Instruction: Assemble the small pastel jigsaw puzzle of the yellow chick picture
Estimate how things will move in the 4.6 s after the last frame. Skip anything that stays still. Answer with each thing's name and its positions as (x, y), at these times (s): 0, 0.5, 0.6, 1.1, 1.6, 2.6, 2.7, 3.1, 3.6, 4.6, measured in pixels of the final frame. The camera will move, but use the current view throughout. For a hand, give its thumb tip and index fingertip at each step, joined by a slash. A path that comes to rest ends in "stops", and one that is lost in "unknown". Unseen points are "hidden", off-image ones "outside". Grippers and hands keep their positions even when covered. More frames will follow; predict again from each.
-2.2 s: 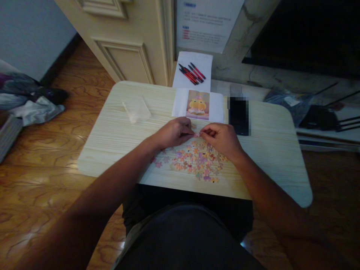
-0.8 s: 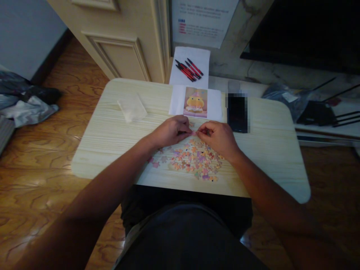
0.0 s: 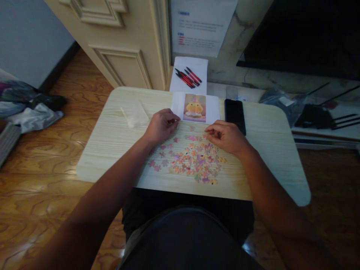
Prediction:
small pink puzzle piece: (178, 121) (179, 131) (178, 134) (177, 137) (176, 137) (189, 135) stops
left hand: (176, 122)/(180, 124) (177, 134)/(179, 132) (177, 138)/(179, 134) (178, 140)/(179, 137) (177, 138)/(178, 137) (189, 138)/(191, 138) stops
right hand: (208, 136)/(206, 135) (209, 140)/(205, 137) (208, 140)/(205, 137) (208, 138)/(206, 137) (205, 136)/(206, 136) (197, 135)/(196, 133) (196, 135)/(195, 134) (197, 136)/(195, 135) (195, 140)/(194, 136) (197, 140)/(197, 137)

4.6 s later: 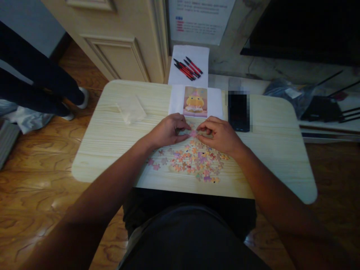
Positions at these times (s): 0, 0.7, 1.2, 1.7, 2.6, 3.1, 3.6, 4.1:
right hand: (198, 136)/(198, 133) (199, 129)/(193, 126) (198, 128)/(193, 129) (198, 127)/(196, 127) (200, 127)/(199, 126) (200, 128)/(199, 127) (201, 128)/(199, 126) (198, 127)/(200, 126)

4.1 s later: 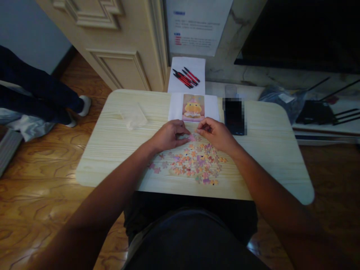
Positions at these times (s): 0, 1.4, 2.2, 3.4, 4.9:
left hand: (189, 139)/(191, 137) (189, 140)/(192, 136) (189, 139)/(192, 135) (183, 130)/(185, 126) (181, 124)/(182, 121)
right hand: (196, 132)/(198, 130) (195, 132)/(193, 132) (196, 141)/(192, 134) (203, 136)/(203, 138) (209, 154)/(207, 151)

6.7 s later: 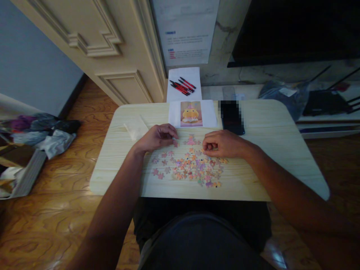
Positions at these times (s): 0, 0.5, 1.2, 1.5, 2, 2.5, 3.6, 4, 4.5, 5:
right hand: (206, 152)/(207, 152) (203, 152)/(199, 150) (191, 164)/(184, 158) (181, 167)/(180, 163) (181, 164)/(184, 164) (190, 149)/(190, 149) (191, 164)/(190, 164) (196, 152)/(198, 153) (192, 152)/(193, 153) (189, 155)/(188, 157)

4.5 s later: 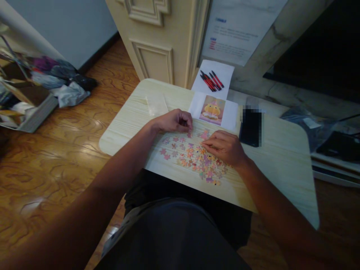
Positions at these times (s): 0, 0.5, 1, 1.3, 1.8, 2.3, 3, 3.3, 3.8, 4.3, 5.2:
right hand: (203, 145)/(203, 147) (199, 147)/(196, 149) (200, 148)/(198, 149) (198, 151)/(196, 150) (201, 150)/(194, 152) (199, 152)/(193, 150) (209, 150)/(208, 152) (211, 151)/(209, 153) (202, 168)/(200, 167) (202, 168)/(199, 168) (207, 155)/(205, 154)

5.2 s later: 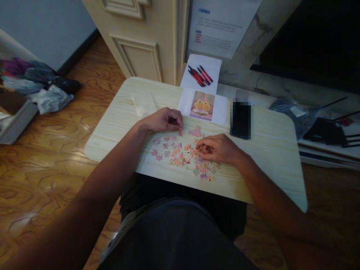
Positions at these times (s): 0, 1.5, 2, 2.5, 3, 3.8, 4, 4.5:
right hand: (200, 152)/(197, 152) (203, 143)/(202, 144) (212, 138)/(205, 141) (209, 145)/(198, 148) (206, 144)/(198, 144) (200, 148)/(198, 146) stops

